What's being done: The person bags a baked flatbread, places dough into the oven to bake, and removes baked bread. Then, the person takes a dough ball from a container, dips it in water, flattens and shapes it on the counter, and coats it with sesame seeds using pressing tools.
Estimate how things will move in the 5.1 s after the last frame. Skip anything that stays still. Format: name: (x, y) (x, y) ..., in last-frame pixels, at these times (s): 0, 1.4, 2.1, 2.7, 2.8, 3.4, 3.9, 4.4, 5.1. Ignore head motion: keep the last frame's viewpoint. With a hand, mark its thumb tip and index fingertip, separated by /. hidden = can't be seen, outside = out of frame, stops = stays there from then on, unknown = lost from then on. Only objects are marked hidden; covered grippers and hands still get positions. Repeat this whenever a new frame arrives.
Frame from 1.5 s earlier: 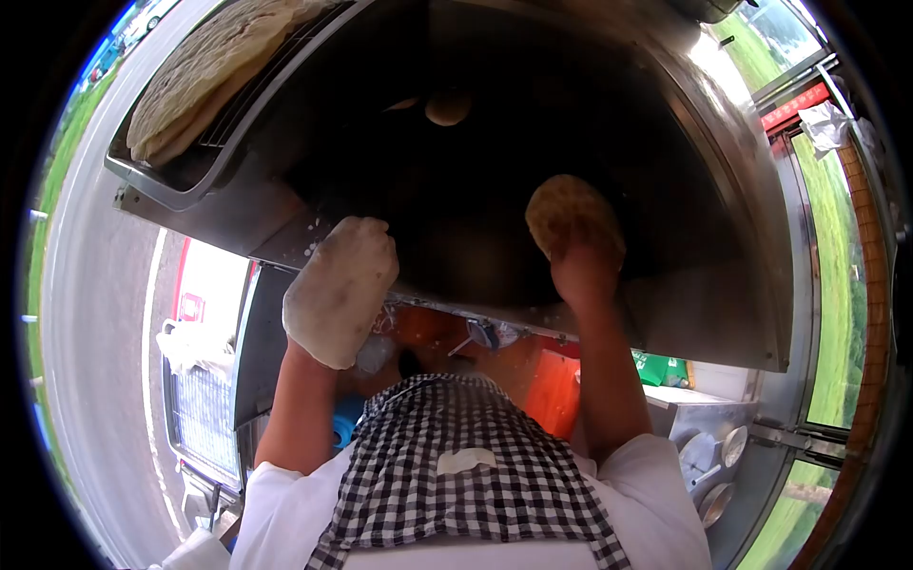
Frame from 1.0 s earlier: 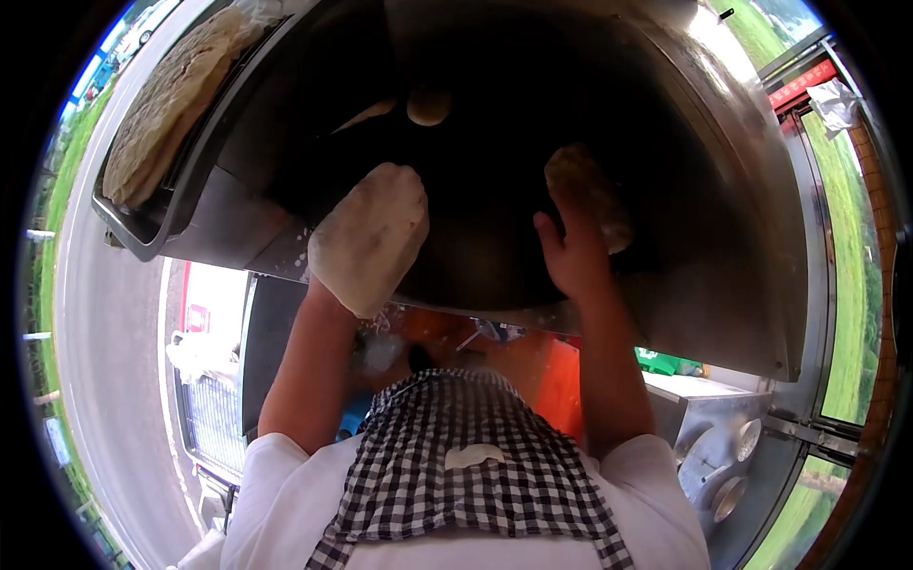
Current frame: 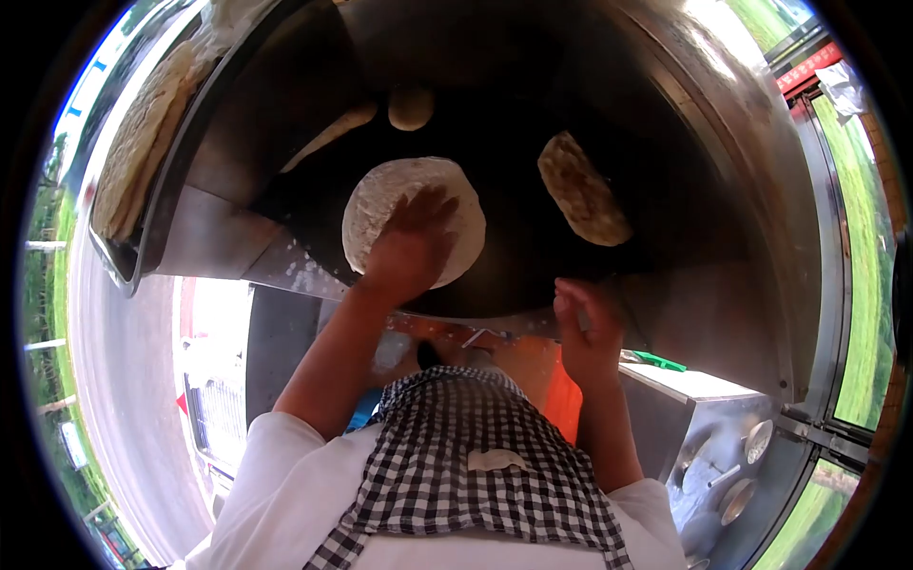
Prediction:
round flat dough sheet: (414, 221) (424, 239) (429, 249) (443, 250) (446, 250) (470, 245) stops
long speckled bread roll: (331, 134) (331, 134) (331, 134) (331, 134) (331, 134) (331, 134) (331, 134) (331, 134) (315, 221)
left hand: (452, 241)/(457, 200) (444, 302)/(441, 246) (448, 339)/(447, 277) (495, 343)/(503, 283) (499, 341)/(509, 282) (443, 264)/(426, 208) (395, 224)/(377, 182) (306, 251)/(293, 235) (324, 266)/(303, 256)
right hand: (559, 301)/(563, 285) (523, 326)/(524, 314) (503, 338)/(503, 324) (505, 338)/(504, 325) (505, 338)/(505, 325) (516, 336)/(517, 323) (519, 330)/(520, 318) (495, 307)/(497, 287) (352, 167)/(357, 143)

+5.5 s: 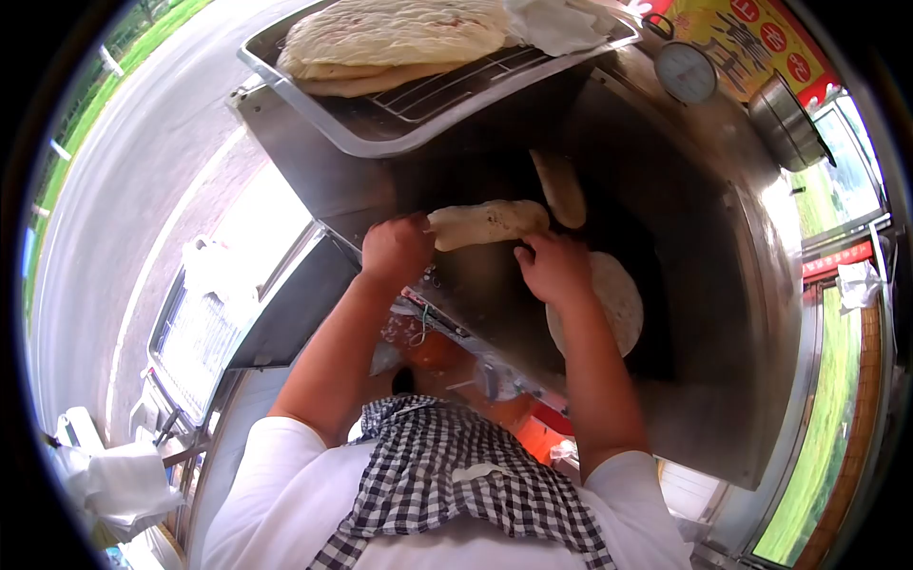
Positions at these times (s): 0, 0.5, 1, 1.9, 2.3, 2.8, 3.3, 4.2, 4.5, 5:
long speckled bread roll: (486, 222) (485, 228) (528, 266) (564, 293) (574, 299) (578, 304) (627, 345) stops
left hand: (430, 235)/(422, 228) (443, 237)/(430, 217) (519, 244)/(519, 230) (534, 305)/(535, 281) (541, 280)/(541, 252) (560, 293)/(558, 265) (498, 276)/(499, 243) (488, 320)/(486, 284) (466, 312)/(465, 275) (430, 298)/(436, 265)
right hand: (524, 247)/(533, 235) (522, 217)/(530, 221) (552, 315)/(559, 306) (565, 355)/(571, 340) (561, 364)/(568, 351) (570, 368)/(576, 354) (580, 368)/(586, 354) (595, 383)/(600, 373) (583, 382)/(590, 370) (551, 388)/(563, 373)

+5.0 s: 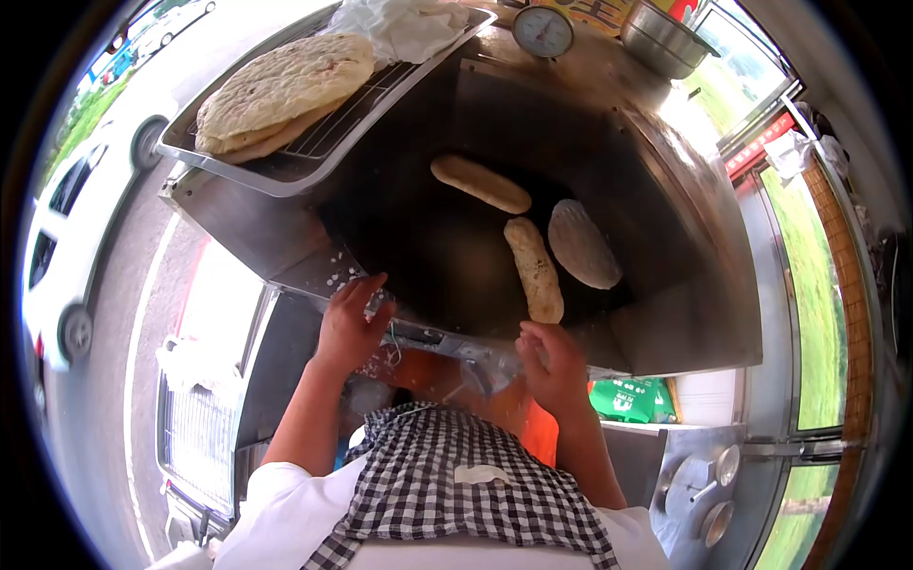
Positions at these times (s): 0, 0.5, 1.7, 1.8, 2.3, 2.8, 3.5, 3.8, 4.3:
left hand: (387, 307)/(382, 277) (388, 310)/(386, 281) (469, 386)/(466, 357) (465, 384)/(464, 355) (400, 401)/(398, 373) (407, 408)/(404, 378) (462, 469)/(459, 445) (452, 485)/(443, 461) (446, 462)/(442, 431)
right hand: (521, 343)/(526, 325) (524, 372)/(532, 354) (593, 425)/(598, 412) (588, 432)/(593, 419) (531, 463)/(540, 449) (538, 476)/(547, 462) (583, 491)/(587, 480) (575, 489)/(576, 480) (572, 488)/(575, 476)

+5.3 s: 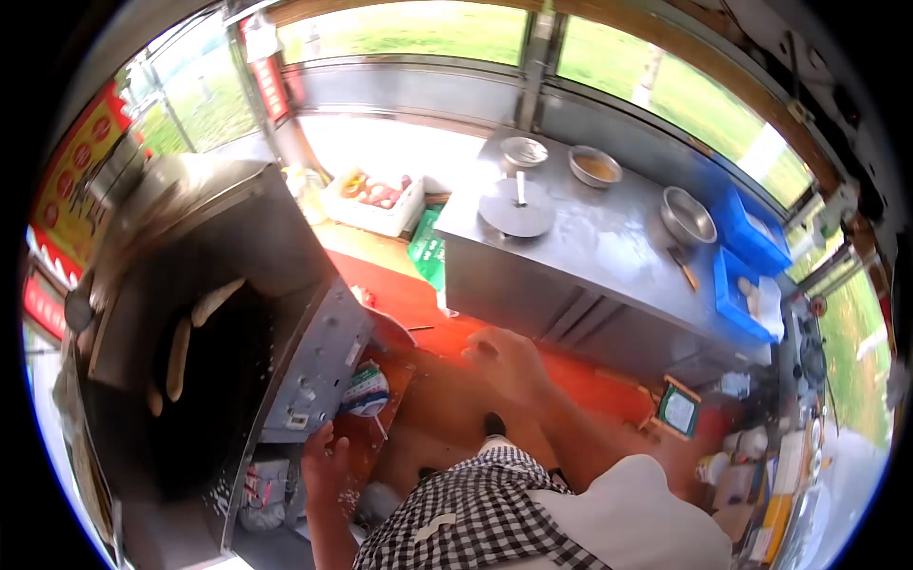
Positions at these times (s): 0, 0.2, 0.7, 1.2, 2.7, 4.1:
wooden-handled metal scraper: (683, 266) (683, 266) (683, 266) (683, 266) (683, 266) (706, 244)
left hand: (343, 442)/(329, 428) (370, 424)/(356, 406) (482, 365)/(474, 346) (516, 334)/(513, 316) (619, 303)/(613, 287) (677, 235)/(674, 226)
right hand: (469, 353)/(474, 340) (513, 330)/(517, 318) (616, 292)/(618, 288) (643, 319)/(644, 318) (717, 313)/(715, 312) (719, 249)/(718, 249)

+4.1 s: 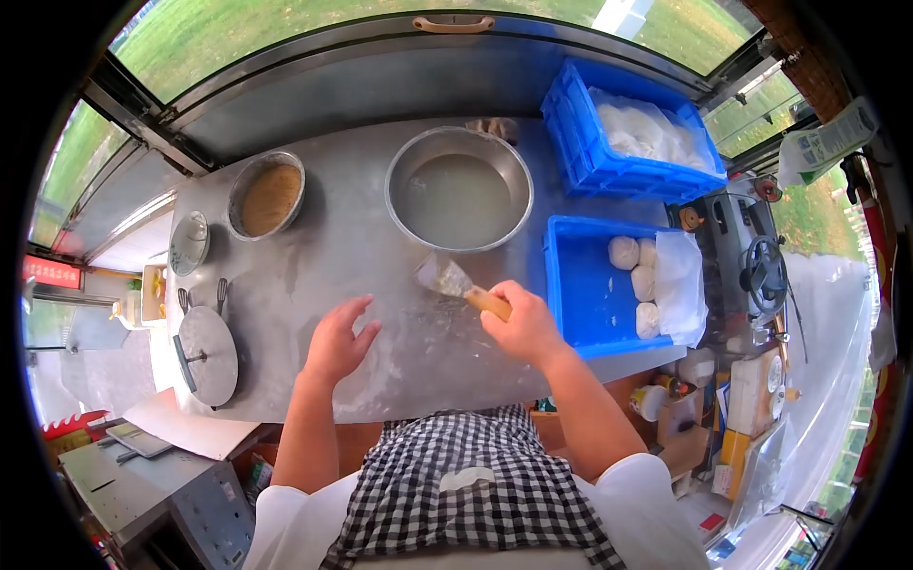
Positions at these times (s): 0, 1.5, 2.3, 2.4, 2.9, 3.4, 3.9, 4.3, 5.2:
wooden-handled metal scraper: (465, 288) (662, 246) (679, 245) (684, 248) (686, 248) (677, 244) (675, 239) (673, 239) (669, 245)
left hand: (375, 327)/(369, 300) (599, 241)/(606, 219) (632, 264)/(643, 244) (640, 268)/(651, 251) (630, 265)/(643, 248) (629, 262)/(641, 247) (624, 263)/(638, 244) (618, 264)/(629, 243) (619, 261)/(623, 236)
right hand: (487, 316)/(493, 300) (671, 255)/(671, 248) (694, 253)/(690, 251) (697, 259)/(697, 253) (698, 261)/(700, 249) (686, 250)/(693, 243) (682, 242)/(689, 236) (679, 242)/(687, 235) (680, 240)/(682, 241)

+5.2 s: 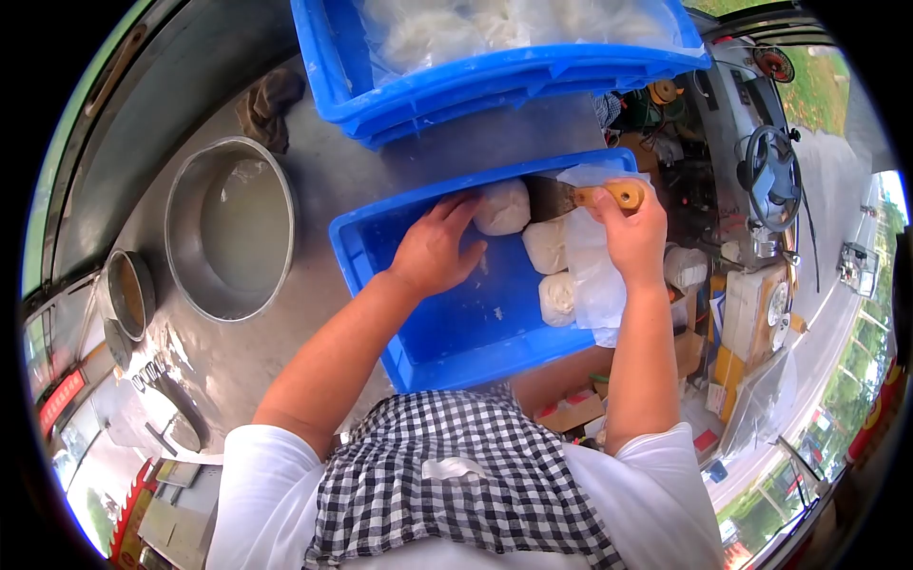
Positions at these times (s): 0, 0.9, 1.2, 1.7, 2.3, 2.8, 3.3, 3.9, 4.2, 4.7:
wooden-handled metal scraper: (578, 197) (519, 245) (431, 315) (361, 333) (362, 353) (402, 332) (370, 314) (281, 359) (239, 389) (216, 407)
white dough ball: (501, 207) (457, 229) (360, 289) (227, 244) (238, 233) (253, 242) (270, 244) (212, 370) (220, 382) (219, 390)
left hand: (476, 244)/(479, 199) (469, 252)/(430, 210) (346, 277)/(353, 245) (234, 251)/(210, 233) (247, 232)/(221, 220) (264, 248)/(241, 234) (277, 262)/(262, 230) (194, 369)/(200, 359) (209, 374)/(190, 372) (217, 392)/(198, 376)
right hand: (599, 189)/(606, 188) (532, 244)/(545, 231) (475, 317)/(489, 287) (388, 339)/(400, 310) (368, 351)/(390, 338) (408, 329)/(428, 311) (400, 313)/(408, 297) (287, 363)/(294, 339) (237, 395)/(239, 378) (212, 409)/(213, 396)

